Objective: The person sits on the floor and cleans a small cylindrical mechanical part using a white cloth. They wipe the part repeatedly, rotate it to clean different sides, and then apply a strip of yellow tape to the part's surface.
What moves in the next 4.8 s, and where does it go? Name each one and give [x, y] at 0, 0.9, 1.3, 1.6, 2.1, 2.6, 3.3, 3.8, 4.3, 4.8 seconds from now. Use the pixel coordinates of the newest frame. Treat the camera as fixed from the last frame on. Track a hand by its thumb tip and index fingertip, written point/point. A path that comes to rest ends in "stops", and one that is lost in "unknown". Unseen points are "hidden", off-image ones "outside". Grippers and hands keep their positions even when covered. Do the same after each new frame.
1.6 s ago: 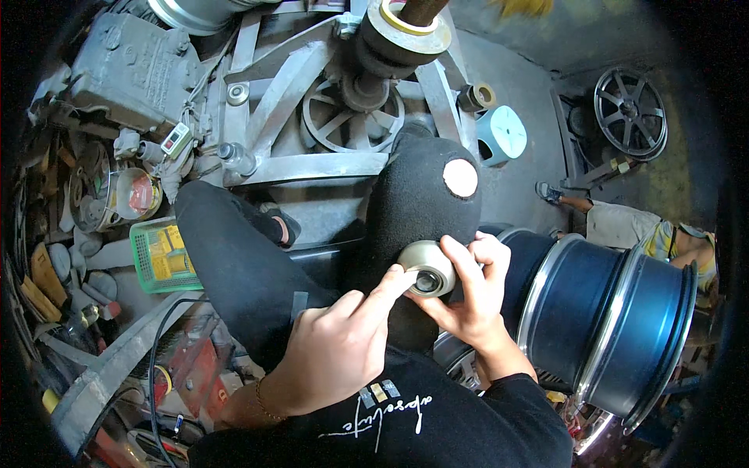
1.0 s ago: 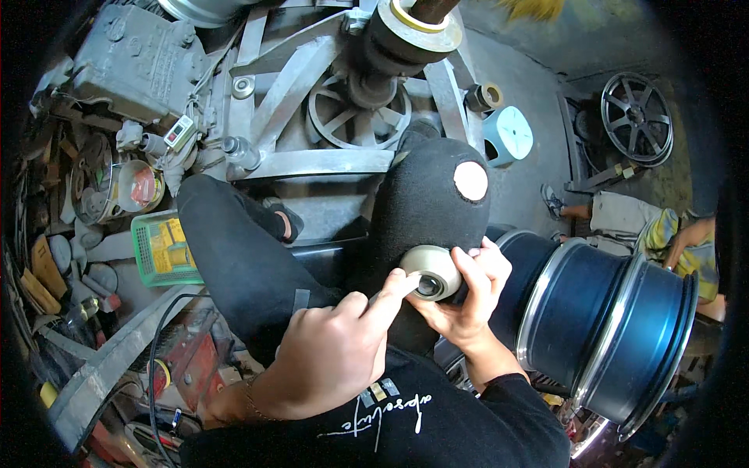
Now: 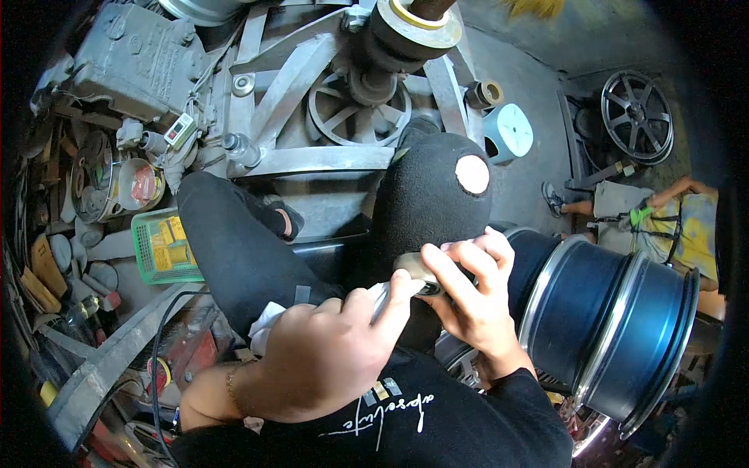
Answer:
round silver metal cap: [417, 271] [421, 267] [422, 269] [426, 268] [434, 271] [432, 270] [451, 264] [472, 218] stops
white cloth: [379, 297] [398, 281] [375, 292] [400, 285] [410, 290] [412, 281] [407, 308] [385, 327] [384, 292] [387, 315]
left hand: [367, 329]/[402, 277] [372, 314]/[392, 280] [368, 314]/[400, 268] [374, 332]/[394, 277] [383, 329]/[402, 277] [377, 321]/[404, 269] [394, 328]/[407, 282] [388, 296]/[411, 297] [386, 291]/[375, 266] [381, 326]/[365, 304]
right hand: [431, 297]/[425, 253] [399, 285]/[443, 243] [416, 296]/[435, 246] [399, 287]/[451, 250] [420, 298]/[447, 248] [411, 294]/[446, 250] [404, 277]/[485, 239] [425, 255]/[511, 183] [407, 311]/[414, 286] [406, 316]/[409, 300]

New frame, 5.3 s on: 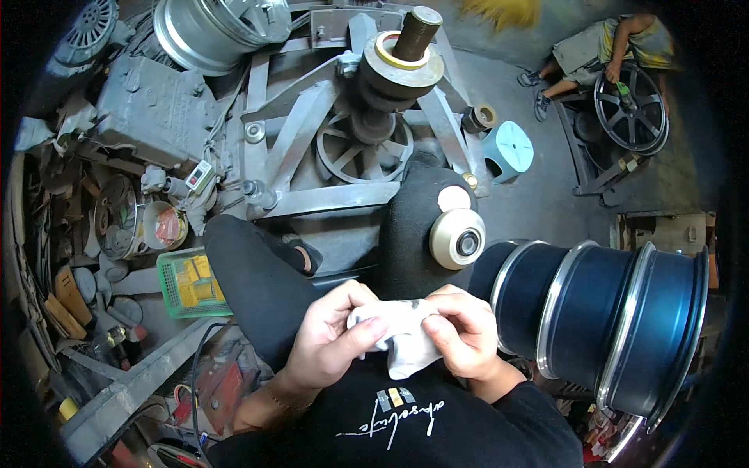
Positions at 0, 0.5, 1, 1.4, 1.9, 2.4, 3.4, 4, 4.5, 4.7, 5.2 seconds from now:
white cloth: [398, 331] [377, 326] [369, 326] [359, 322] [345, 327] [348, 312] [358, 326] [362, 346] [338, 322] [339, 324] [357, 325]
left hand: [375, 322]/[380, 320] [351, 307]/[347, 288] [351, 300]/[360, 273] [354, 325]/[348, 295] [341, 350]/[322, 317] [335, 326]/[331, 309] [336, 310]/[329, 305] [359, 329]/[345, 320] [325, 305]/[312, 299] [327, 301]/[315, 293] [333, 310]/[342, 295]
right hand: [423, 323]/[416, 310] [408, 336]/[405, 291] [408, 346]/[394, 317] [413, 325]/[404, 299] [372, 346]/[371, 310] [395, 327]/[393, 315] [390, 323]/[385, 316] [380, 309]/[367, 282] [370, 329]/[361, 315] [373, 331]/[359, 315] [376, 314]/[381, 292]

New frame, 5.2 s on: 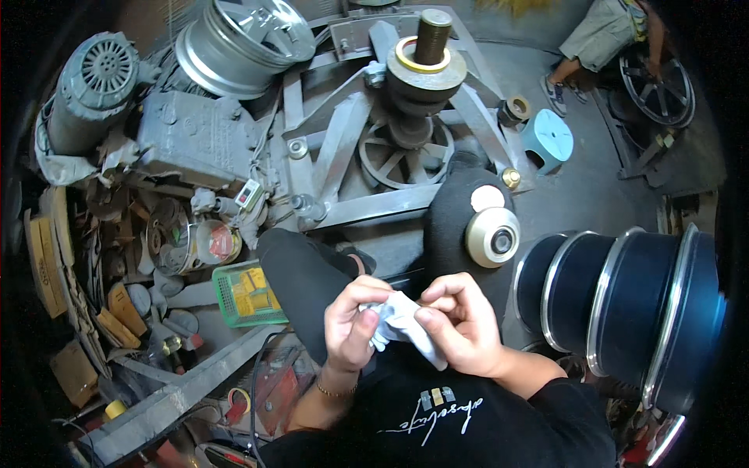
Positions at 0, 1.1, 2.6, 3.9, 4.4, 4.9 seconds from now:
round silver metal cap: [493, 238] [493, 238] [473, 259] [490, 256] [491, 266] [493, 266]
white cloth: [401, 325] [431, 354] [447, 288] [460, 292] [467, 298] [469, 297]
left hand: [378, 312]/[387, 298] [442, 362]/[440, 336] [432, 301]/[450, 271] [446, 304]/[458, 273] [448, 316]/[465, 282] [454, 316]/[471, 284]
right hand: [419, 314]/[424, 293] [463, 339]/[459, 329] [468, 279]/[480, 243] [465, 284]/[511, 237] [471, 287]/[514, 256] [463, 288]/[525, 259]

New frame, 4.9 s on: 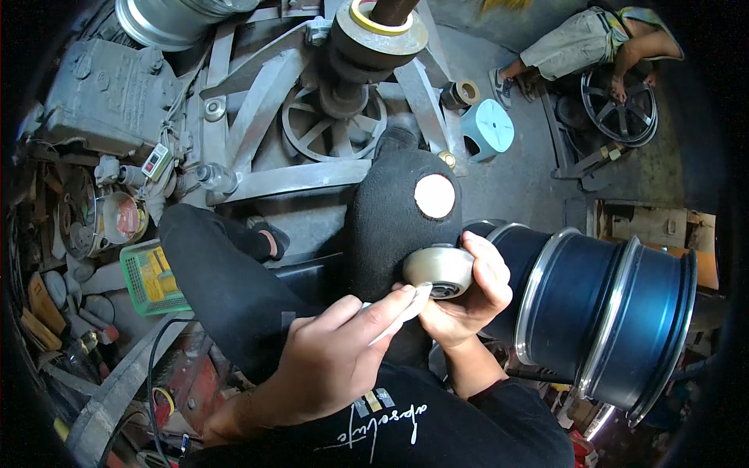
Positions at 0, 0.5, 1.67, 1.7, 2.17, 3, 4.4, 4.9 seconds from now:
round silver metal cap: [439, 271] [440, 275] [420, 278] [420, 278] [420, 287] [421, 287] [425, 269] [416, 274]
white cloth: [407, 307] [404, 310] [387, 314] [387, 314] [384, 323] [384, 320] [351, 332] [372, 314]
left hand: [389, 328]/[411, 292] [389, 322]/[407, 289] [379, 324]/[391, 290] [379, 325]/[391, 290] [370, 338]/[385, 302] [373, 330]/[386, 300] [358, 319]/[378, 298] [367, 321]/[380, 287]
right hand: [396, 289]/[478, 265] [426, 296]/[455, 240] [386, 300]/[457, 258] [386, 300]/[458, 257] [393, 298]/[443, 271] [397, 305]/[444, 258] [387, 299]/[460, 240] [389, 306]/[451, 243]

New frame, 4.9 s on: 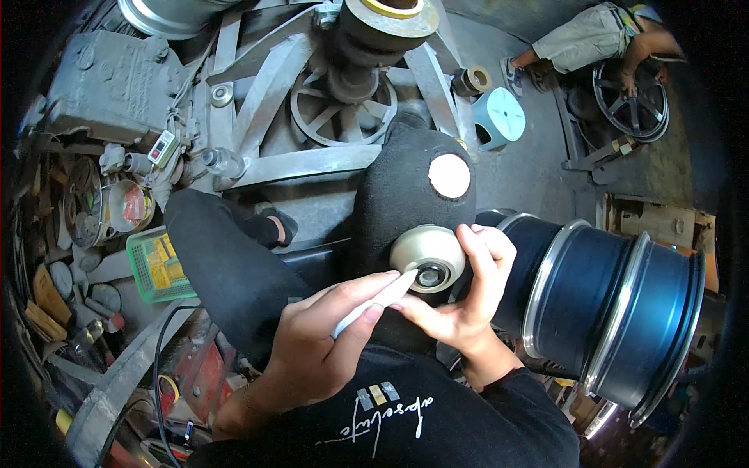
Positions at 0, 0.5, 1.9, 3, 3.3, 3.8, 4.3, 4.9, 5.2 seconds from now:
round silver metal cap: [427, 259] [422, 268] [410, 276] [422, 271] [422, 273] [425, 277] [430, 280] [427, 281] [431, 287]
white cloth: [380, 300] [390, 296] [377, 312] [383, 310] [383, 312] [389, 304] [393, 315] [387, 303] [409, 312]
left hand: [375, 307]/[390, 272] [370, 320]/[393, 280] [362, 344]/[390, 301] [379, 318]/[388, 282] [377, 320]/[388, 286] [371, 326]/[396, 287] [388, 326]/[398, 293] [377, 331]/[402, 294] [383, 339]/[401, 303]
right hand: [398, 292]/[464, 227] [411, 291]/[450, 256] [429, 289]/[421, 267] [399, 292]/[456, 261] [408, 292]/[453, 242] [402, 293]/[447, 255] [399, 295]/[453, 250] [400, 303]/[442, 254] [388, 304]/[461, 262]

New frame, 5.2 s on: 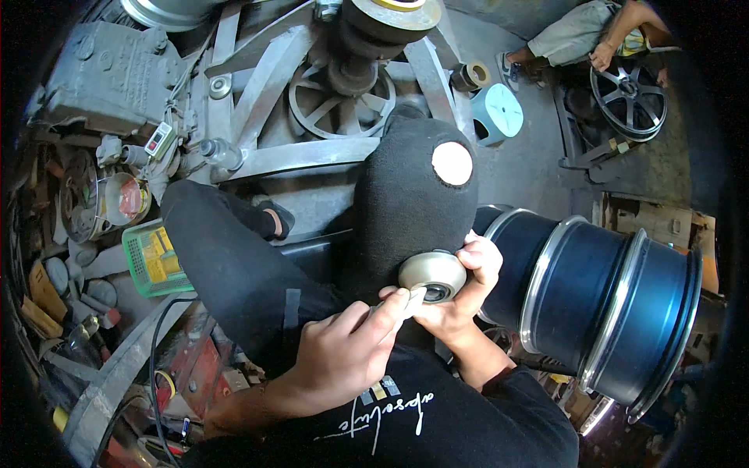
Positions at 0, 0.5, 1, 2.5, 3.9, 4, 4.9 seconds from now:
round silver metal cap: [432, 277] [423, 276] [420, 276] [425, 261] [419, 257] [421, 259] [429, 264]
white cloth: [410, 303] [399, 300] [400, 297] [388, 294] [382, 293] [385, 289] [402, 291]
left hand: [383, 330]/[402, 293] [382, 325]/[408, 289] [371, 327]/[388, 288] [375, 310]/[387, 274] [375, 304]/[387, 277] [373, 304]/[387, 273] [377, 312]/[397, 285]
right hand: [388, 295]/[461, 252] [423, 297]/[435, 255] [388, 294]/[455, 259] [396, 282]/[456, 253] [391, 275]/[459, 237] [398, 281]/[453, 232] [398, 284]/[463, 239]

